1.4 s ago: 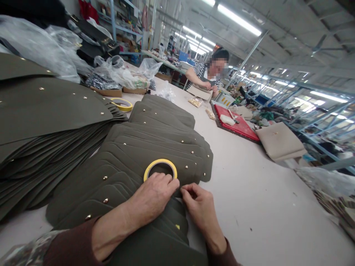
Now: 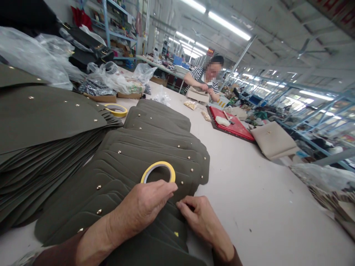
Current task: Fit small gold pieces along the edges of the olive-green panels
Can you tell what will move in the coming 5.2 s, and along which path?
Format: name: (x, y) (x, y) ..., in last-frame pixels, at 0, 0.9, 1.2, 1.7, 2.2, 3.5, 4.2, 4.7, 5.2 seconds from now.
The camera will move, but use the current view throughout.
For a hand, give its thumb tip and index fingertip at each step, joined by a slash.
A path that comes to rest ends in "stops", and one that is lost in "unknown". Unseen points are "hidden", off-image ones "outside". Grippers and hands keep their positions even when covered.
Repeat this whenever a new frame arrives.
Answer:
yellow tape roll: (158, 179) (162, 186) (160, 182) (159, 181) (157, 183) (157, 183) (160, 185) (162, 189) (162, 189)
left hand: (168, 195)/(177, 191) (173, 203)/(172, 211) (168, 201)/(169, 204) (168, 202)/(168, 205) (166, 199)/(168, 204) (170, 200)/(169, 206) (171, 201)/(172, 207) (171, 210)/(171, 214) (171, 210)/(172, 215)
right hand: (180, 201)/(177, 210) (183, 191)/(182, 196) (187, 187)/(185, 190) (183, 190)/(182, 187) (183, 192)/(180, 191) (181, 202)/(177, 206) (186, 194)/(187, 199) (184, 213)/(181, 219) (188, 217)/(185, 220)

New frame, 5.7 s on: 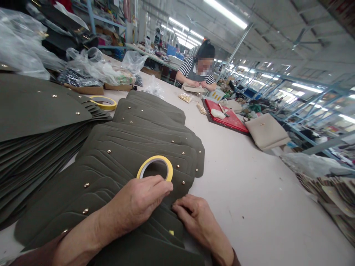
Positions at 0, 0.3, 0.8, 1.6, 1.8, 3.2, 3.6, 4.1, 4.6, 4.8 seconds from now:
yellow tape roll: (155, 173) (153, 179) (153, 180) (154, 175) (154, 175) (148, 166) (156, 167) (158, 170) (154, 170) (154, 172)
left hand: (165, 193)/(171, 196) (164, 196)/(174, 179) (165, 196)/(170, 198) (162, 195)/(165, 198) (163, 195)/(166, 198) (156, 181)/(160, 184) (164, 182)/(173, 180) (172, 189)/(178, 174) (167, 187)/(168, 194) (166, 191)/(167, 201)
right hand: (176, 207)/(174, 215) (180, 199)/(175, 195) (178, 199)/(171, 203) (187, 186)/(187, 190) (182, 186)/(182, 192) (180, 182)/(182, 184) (185, 171)/(188, 173) (178, 190)/(173, 185) (179, 190)/(173, 193) (178, 188)/(176, 192)

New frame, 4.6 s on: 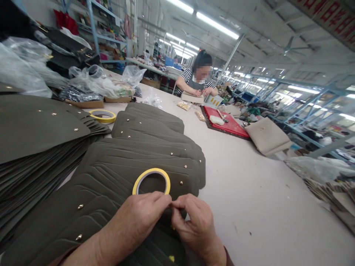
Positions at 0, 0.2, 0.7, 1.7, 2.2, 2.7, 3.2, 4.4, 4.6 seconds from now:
yellow tape roll: (151, 186) (152, 188) (157, 191) (159, 191) (155, 186) (156, 194) (155, 192) (158, 192) (158, 192)
left hand: (166, 204)/(167, 212) (165, 209)/(166, 220) (166, 211)/(167, 215) (165, 215)/(167, 219) (167, 208)/(174, 207) (168, 212)/(176, 198) (167, 217)/(166, 228) (165, 215)/(166, 219) (164, 215)/(165, 221)
right hand: (179, 207)/(173, 211) (178, 205)/(175, 209) (180, 208)/(181, 213) (183, 222)/(180, 226) (177, 221)/(174, 228) (178, 214)/(169, 215) (177, 210)/(176, 216) (184, 210)/(180, 212) (183, 207)/(178, 208)

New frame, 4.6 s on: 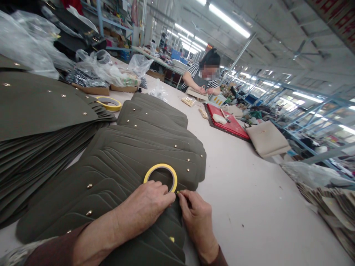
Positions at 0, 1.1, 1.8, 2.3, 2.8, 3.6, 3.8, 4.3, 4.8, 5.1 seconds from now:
left hand: (165, 202)/(166, 206) (171, 197)/(169, 205) (169, 200)/(168, 203) (168, 198)/(168, 201) (172, 200)/(171, 206) (177, 202)/(183, 190) (172, 197)/(171, 203) (176, 198)/(174, 205) (168, 198)/(168, 201) (167, 197)/(167, 200)
right hand: (182, 196)/(178, 196) (182, 202)/(176, 205) (186, 194)/(184, 199) (185, 193)/(187, 193) (184, 194)/(180, 196) (180, 202)/(174, 202) (183, 201)/(177, 205) (189, 188)/(188, 190) (184, 190)/(181, 195) (185, 190)/(187, 189)

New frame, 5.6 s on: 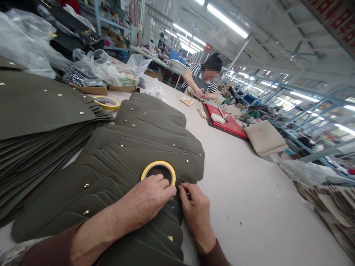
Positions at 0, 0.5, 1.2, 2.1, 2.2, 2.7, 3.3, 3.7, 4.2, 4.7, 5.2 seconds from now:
yellow tape roll: (158, 177) (159, 179) (162, 179) (161, 175) (162, 174) (161, 175) (161, 177) (160, 176) (162, 179) (165, 181) (160, 175)
left hand: (167, 195)/(167, 199) (172, 194)/(182, 177) (176, 200)/(171, 209) (171, 195)/(169, 198) (171, 195)/(169, 198) (170, 195)/(169, 198) (168, 194)/(169, 198) (169, 193)/(181, 188) (173, 196)/(180, 192) (174, 198)/(175, 205) (166, 196)/(166, 199)
right hand: (183, 188)/(179, 190) (182, 195)/(179, 188) (180, 196)/(179, 202) (185, 190)/(183, 195) (185, 190)/(184, 196) (185, 189)/(184, 188) (186, 190)/(181, 189) (181, 193)/(181, 202) (182, 196)/(175, 199) (186, 187)/(185, 191) (186, 184)/(184, 189)

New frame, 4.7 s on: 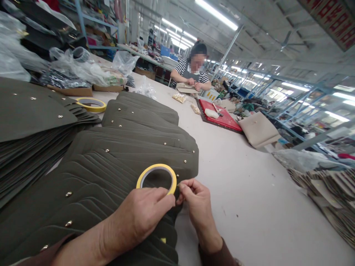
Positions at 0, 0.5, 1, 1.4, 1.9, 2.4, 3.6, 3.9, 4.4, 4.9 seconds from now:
yellow tape roll: (156, 183) (153, 176) (152, 175) (153, 175) (150, 178) (150, 178) (153, 173) (154, 174) (154, 175) (155, 180)
left hand: (166, 199)/(167, 206) (159, 197)/(159, 200) (160, 196)/(159, 199) (159, 195)/(161, 199) (164, 195)/(175, 177) (164, 194)/(164, 201) (161, 195)/(160, 198) (163, 192)/(161, 197) (164, 194)/(164, 200) (168, 199)/(177, 181)
right hand: (179, 186)/(179, 190) (180, 183)/(178, 188) (180, 185)/(182, 183) (179, 186)/(176, 186) (177, 193)/(173, 188) (177, 198)/(171, 202) (183, 188)/(182, 193) (186, 190)/(190, 195) (182, 192)/(184, 202) (177, 196)/(172, 193)

